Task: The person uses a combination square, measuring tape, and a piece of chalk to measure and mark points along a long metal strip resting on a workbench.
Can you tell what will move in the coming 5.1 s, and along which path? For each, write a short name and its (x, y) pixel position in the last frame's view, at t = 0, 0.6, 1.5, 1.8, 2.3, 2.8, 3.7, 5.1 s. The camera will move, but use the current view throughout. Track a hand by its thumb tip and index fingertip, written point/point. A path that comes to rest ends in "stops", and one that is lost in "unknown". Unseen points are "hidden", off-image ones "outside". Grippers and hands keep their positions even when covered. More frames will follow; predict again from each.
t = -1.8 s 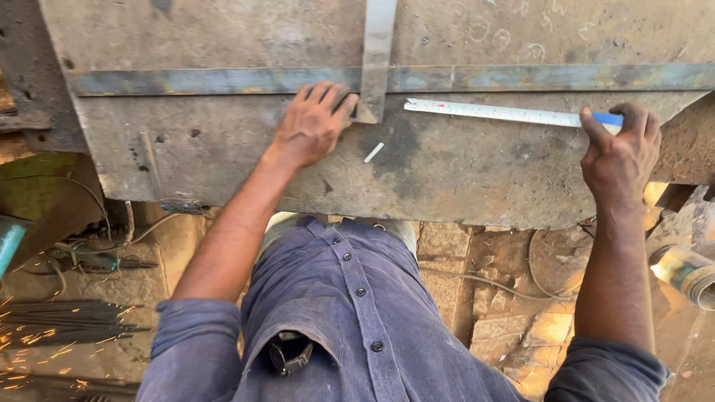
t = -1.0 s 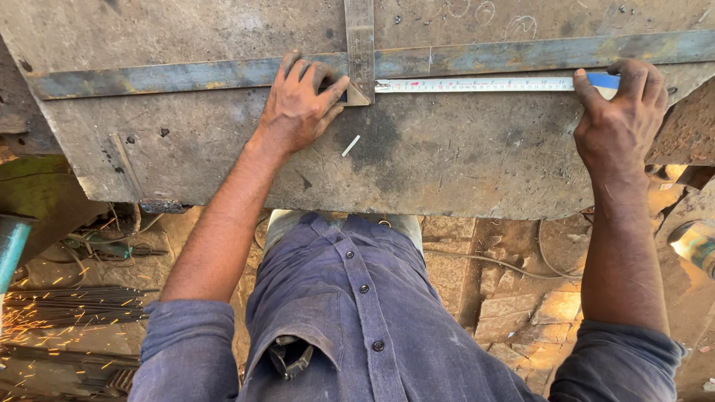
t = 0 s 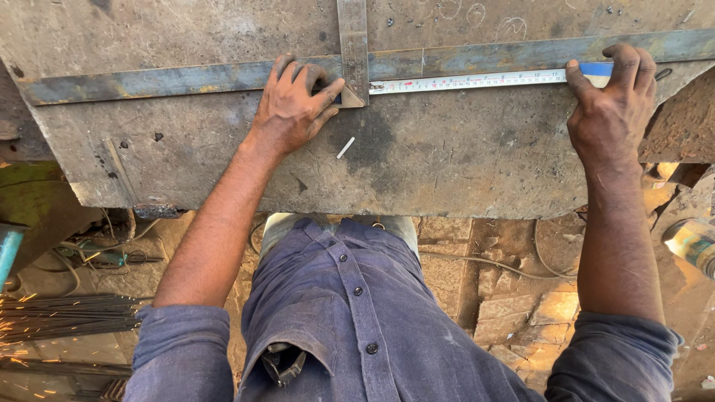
steel try square: (354, 59) (350, 57) (361, 50) (358, 49) (356, 50) (357, 50) (309, 63) (309, 69)
blue and white tape measure: (601, 73) (600, 87) (518, 112) (518, 112) (518, 112) (518, 112) (475, 141) (487, 92)
white chalk stick: (346, 147) (346, 147) (352, 140) (380, 107) (360, 59) (357, 63) (387, 192) (387, 192)
left hand: (334, 112)/(341, 86) (331, 112)/(339, 84) (341, 105)/(345, 75) (339, 106)/(345, 76) (337, 108)/(344, 79) (336, 108)/(345, 79) (340, 133)/(340, 110) (287, 122)/(294, 92)
right hand: (588, 98)/(575, 79) (588, 101)/(569, 91) (353, 148)/(368, 146) (386, 113)/(388, 105) (378, 61)/(377, 53) (383, 55)/(380, 55) (461, 134)/(477, 116) (492, 111)/(470, 91)

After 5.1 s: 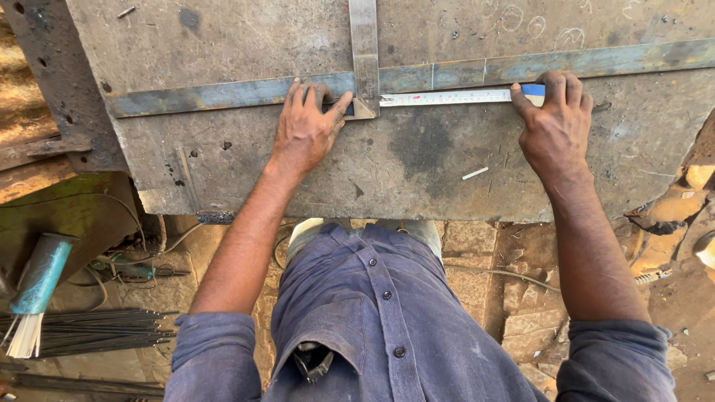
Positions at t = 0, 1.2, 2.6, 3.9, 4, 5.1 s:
steel try square: (366, 73) (372, 68) (372, 67) (334, 66) (332, 68) (315, 85)
blue and white tape measure: (536, 94) (545, 83) (537, 136) (537, 136) (541, 135) (482, 140)
white chalk stick: (475, 173) (475, 173) (389, 76) (404, 177) stops
left hand: (341, 122)/(351, 93) (345, 116)/(358, 91) (348, 114)/(357, 92) (318, 117)/(322, 95) (314, 115)/(319, 93) (312, 126)/(297, 106)
right hand: (538, 113)/(517, 94) (546, 98)/(526, 83) (397, 76)/(396, 70) (507, 133)/(539, 106) (518, 139)/(555, 108) (467, 142)/(459, 130)

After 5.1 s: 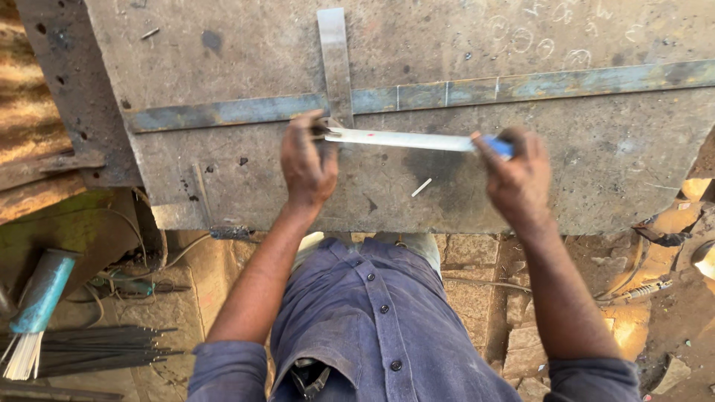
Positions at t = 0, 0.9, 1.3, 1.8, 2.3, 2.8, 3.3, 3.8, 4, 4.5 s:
steel try square: (338, 92) (345, 86) (347, 85) (347, 85) (346, 79) (346, 82) (344, 84) (345, 81) (341, 77) (292, 85)
blue and white tape measure: (500, 147) (519, 111) (521, 106) (526, 111) (509, 140) (492, 167) (492, 167) (492, 167) (492, 167) (474, 149)
white chalk stick: (421, 188) (421, 188) (421, 188) (421, 188) (421, 188) (402, 139) (357, 87) (377, 143) (383, 161) (402, 154)
left hand: (333, 132)/(320, 112) (320, 134)/(328, 110) (322, 134)/(331, 112) (322, 134)/(332, 110) (322, 129)/(332, 106) (323, 132)/(331, 106) (317, 128)/(329, 109) (318, 126)/(330, 106) (316, 121)/(327, 102) (289, 142)/(288, 133)
right hand: (483, 150)/(476, 138) (513, 124)/(500, 111) (521, 120)/(502, 107) (517, 121)/(503, 112) (463, 177)/(451, 156) (409, 149)/(407, 139) (364, 91)/(361, 86) (377, 117)/(369, 118) (394, 161)/(389, 148) (470, 158)/(490, 120)

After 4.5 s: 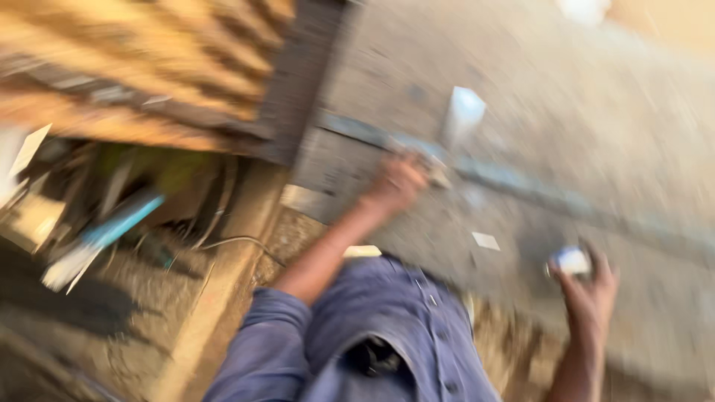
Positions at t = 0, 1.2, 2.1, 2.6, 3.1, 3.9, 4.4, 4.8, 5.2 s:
steel try square: (451, 145) (438, 139) (476, 145) (474, 143) (475, 142) (472, 145) stops
blue and white tape measure: (570, 261) (572, 212) (611, 227) (608, 223) (609, 225) (560, 272) (568, 274) stops
white chalk stick: (485, 240) (485, 240) (485, 240) (485, 240) (485, 240) (485, 240) (493, 203) (483, 152) (479, 148)
left hand: (423, 181)/(423, 175) (440, 163)/(425, 136) (436, 161)/(450, 152) (435, 162)/(448, 153) (435, 163)/(449, 152) (433, 166)/(448, 153) (435, 163)/(448, 154) (432, 159)/(446, 154) (428, 157)/(446, 151)
right hand: (552, 268)/(582, 247) (559, 218)/(555, 203) (599, 238)/(590, 217) (598, 233)/(587, 216) (598, 231)/(587, 219) (542, 274)/(547, 247) (501, 211)/(502, 207) (488, 154)/(489, 151) (483, 151)/(484, 149)

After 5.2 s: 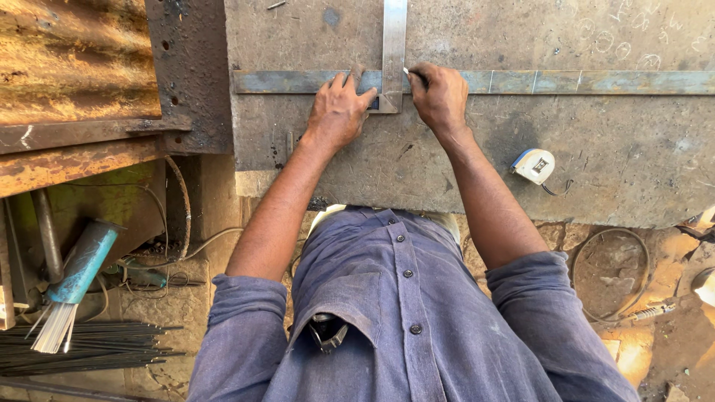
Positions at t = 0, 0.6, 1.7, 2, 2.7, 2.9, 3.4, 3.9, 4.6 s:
steel try square: (392, 73) (380, 72) (361, 79) (359, 71) (355, 72) (356, 74) (355, 73) (354, 78) (354, 82)
blue and white tape measure: (534, 166) (534, 166) (423, 159) (490, 143) (517, 106) (519, 105) (517, 100) (456, 79) (384, 79)
white chalk stick: (407, 71) (425, 154) stops
left hand: (358, 103)/(374, 89) (356, 109)/(363, 91) (390, 147)/(391, 128) (332, 111)/(316, 92) (328, 113)/(335, 92) (330, 113)/(336, 93) (327, 111)/(335, 93) (318, 110)/(334, 94) (317, 108)/(332, 94)
right hand: (412, 74)/(412, 71) (459, 151)/(467, 130) (417, 169)/(418, 150) (477, 150)/(470, 134) (521, 117)/(501, 106) (521, 115)/(501, 104) (518, 114)/(501, 100) (455, 98)/(439, 79) (396, 98)/(375, 76)

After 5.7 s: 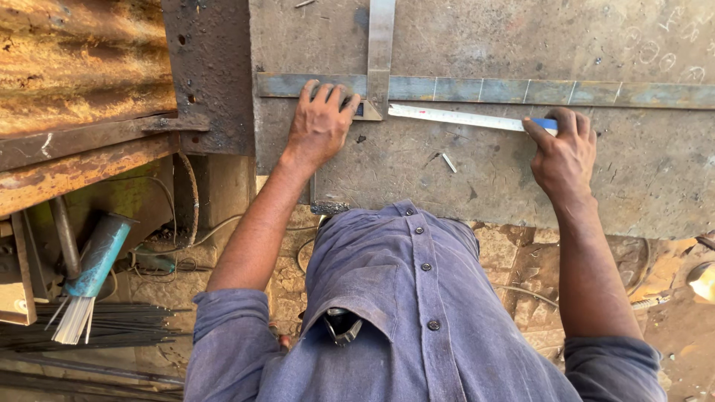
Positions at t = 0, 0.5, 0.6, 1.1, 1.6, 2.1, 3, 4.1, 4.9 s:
steel try square: (378, 79) (378, 75) (379, 76) (380, 76) (375, 86) (365, 80) (369, 85) (348, 56) (342, 36)
blue and white tape measure: (546, 126) (545, 109) (545, 109) (540, 149) (519, 170) (519, 170) (519, 170) (525, 157) (422, 181)
white chalk stick: (449, 162) (449, 162) (449, 162) (449, 162) (444, 168) (409, 101) (377, 97) (460, 230) (460, 230)
left hand: (344, 110)/(355, 96) (346, 110)/(355, 95) (346, 110)/(355, 95) (341, 109)/(355, 96) (333, 110)/(353, 98) (330, 108)/(345, 97) (330, 107)/(350, 96) (317, 87)/(326, 59) (388, 176)/(394, 144)
right hand: (546, 142)/(526, 128) (543, 124)/(526, 109) (542, 123)/(525, 108) (535, 160)/(514, 146) (438, 171)/(450, 158) (408, 100)/(408, 93) (396, 81)/(395, 77) (492, 145)/(526, 114) (431, 142)/(428, 128)

